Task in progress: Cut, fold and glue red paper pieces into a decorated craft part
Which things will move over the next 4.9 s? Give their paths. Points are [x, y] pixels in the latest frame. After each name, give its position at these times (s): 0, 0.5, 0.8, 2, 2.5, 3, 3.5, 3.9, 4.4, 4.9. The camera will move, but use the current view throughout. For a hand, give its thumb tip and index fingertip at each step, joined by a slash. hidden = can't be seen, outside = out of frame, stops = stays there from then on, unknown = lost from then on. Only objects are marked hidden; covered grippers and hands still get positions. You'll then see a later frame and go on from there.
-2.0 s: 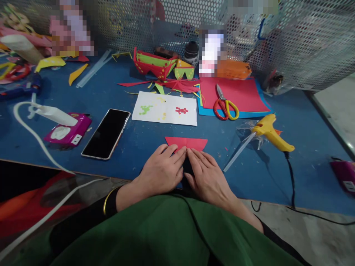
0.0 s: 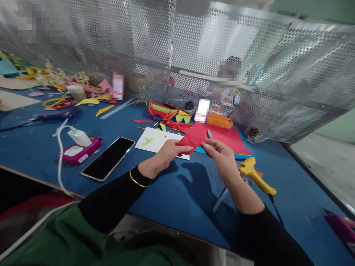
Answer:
folded red paper piece: [194, 137] [197, 147] [196, 148] [189, 145] [184, 143] [192, 151] [197, 153] [203, 149] [197, 154] [186, 181]
scissors with red and yellow handles: [211, 137] [211, 137] [211, 137] [212, 142] [222, 138] [215, 149] [212, 153] [223, 150] [213, 153] [213, 153]
left hand: [195, 148]/[192, 149] [198, 159]/[195, 159] [197, 160]/[195, 158] [192, 149]/[192, 151] [192, 148]/[192, 151] [198, 157]/[196, 157] [199, 160]/[198, 160] [188, 139]/[189, 139] [194, 156]/[193, 154] [183, 174]/[182, 176]
right hand: [203, 143]/[202, 141] [197, 148]/[199, 149] [204, 144]/[203, 148] [212, 148]/[214, 146] [213, 133]/[216, 136] [202, 155]/[208, 147] [200, 156]/[206, 152] [211, 148]/[220, 153] [203, 153]/[208, 152] [209, 157]/[214, 150]

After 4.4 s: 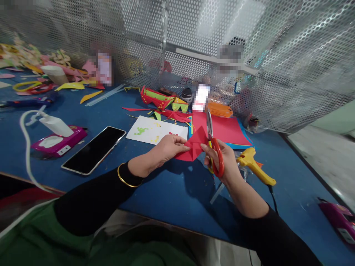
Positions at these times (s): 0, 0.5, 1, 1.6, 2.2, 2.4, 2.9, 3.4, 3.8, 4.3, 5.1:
folded red paper piece: [194, 145] [181, 175] [183, 179] stops
left hand: [190, 147]/[190, 145] [178, 167]/[176, 168] [193, 147]/[193, 151] [199, 146]/[203, 146] [208, 156]/[209, 155] [209, 155]/[210, 156] [207, 157]/[208, 163] [208, 158]/[209, 160] [209, 158]/[210, 157] [206, 155]/[209, 160] [207, 155]/[207, 159]
right hand: [200, 144]/[206, 143] [206, 148]/[211, 140] [202, 147]/[198, 148] [200, 148]/[202, 151] [209, 149]/[202, 168] [203, 152]/[202, 171] [197, 156]/[201, 172] [198, 154]/[200, 171] stops

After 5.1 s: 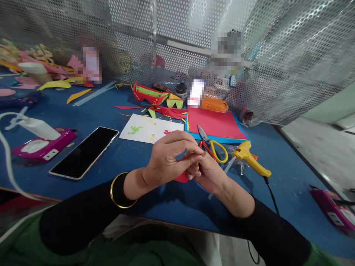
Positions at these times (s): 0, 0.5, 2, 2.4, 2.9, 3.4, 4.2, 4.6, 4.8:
scissors with red and yellow handles: [208, 143] [208, 143] [208, 143] [208, 143] [208, 143] [208, 143] [206, 143] [206, 139] [226, 130]
left hand: [203, 152]/[204, 156] [204, 153]/[204, 155] [200, 147]/[202, 151] [192, 132]/[194, 147] [194, 136]/[189, 150] [194, 138]/[191, 151] [190, 170]/[177, 161] [180, 174]/[178, 162] [179, 174]/[177, 165]
right hand: [193, 152]/[196, 166] [192, 152]/[197, 166] [199, 147]/[204, 165] [194, 143]/[203, 161] [190, 145]/[202, 159] [192, 143]/[203, 158] [208, 150]/[213, 145] [212, 147]/[213, 134] [207, 137]/[216, 123]

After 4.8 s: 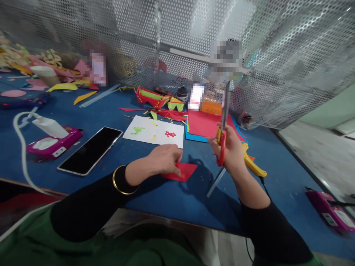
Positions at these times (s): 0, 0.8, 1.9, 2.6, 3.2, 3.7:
folded red paper piece: [181, 171] [187, 144] [189, 131] [174, 113] [158, 106] [165, 116]
scissors with red and yellow handles: [223, 132] [205, 138] [216, 137] [202, 145] [195, 148] [190, 153]
left hand: [179, 174]/[177, 164] [188, 137]/[181, 134] [191, 140]/[189, 142] [179, 124]/[176, 127] [171, 117]/[170, 123] [177, 125]/[177, 127]
right hand: [206, 138]/[215, 125] [191, 147]/[200, 138] [197, 138]/[206, 140] [199, 144]/[191, 141] [190, 153]/[186, 149] [187, 159]/[181, 154]

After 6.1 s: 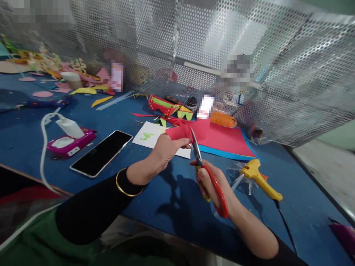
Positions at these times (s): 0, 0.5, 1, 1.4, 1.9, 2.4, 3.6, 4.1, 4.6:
folded red paper piece: [187, 132] [185, 132] [189, 133] [189, 140] [188, 142] [188, 143] stops
scissors with red and yellow handles: [201, 165] [200, 164] [212, 163] [210, 167] [209, 167] stops
left hand: [192, 139]/[191, 143] [190, 139]/[191, 144] [184, 125]/[184, 130] [191, 144]/[192, 142] [189, 142]/[189, 143] [189, 144]/[190, 145] [190, 145]/[189, 146] [191, 147]/[190, 149] [190, 147]/[189, 149]
right hand: [197, 167]/[191, 169] [196, 169]/[191, 169] [210, 170]/[202, 166] [205, 177]/[201, 169] [209, 179]/[201, 169] [211, 185]/[201, 170] [214, 186]/[201, 172] [211, 185]/[200, 173] [210, 187]/[200, 173]

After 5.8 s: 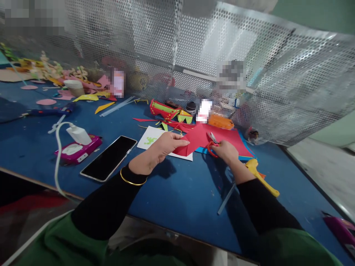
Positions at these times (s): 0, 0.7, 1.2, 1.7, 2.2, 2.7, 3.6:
folded red paper piece: [190, 141] [200, 153] [200, 155] [196, 153] [193, 144] [196, 164] [188, 191]
scissors with red and yellow handles: [213, 145] [220, 150] [219, 150] [217, 150] [212, 143] [218, 148] [218, 148]
left hand: [189, 143]/[189, 144] [202, 156]/[197, 159] [202, 160]/[199, 160] [198, 152]/[192, 156] [192, 144]/[190, 148] unknown
right hand: [210, 145]/[215, 147] [205, 154]/[209, 151] [206, 155]/[211, 155] [208, 148]/[209, 148] [212, 146]/[216, 143] [208, 169]/[205, 160] [197, 185]/[195, 186]

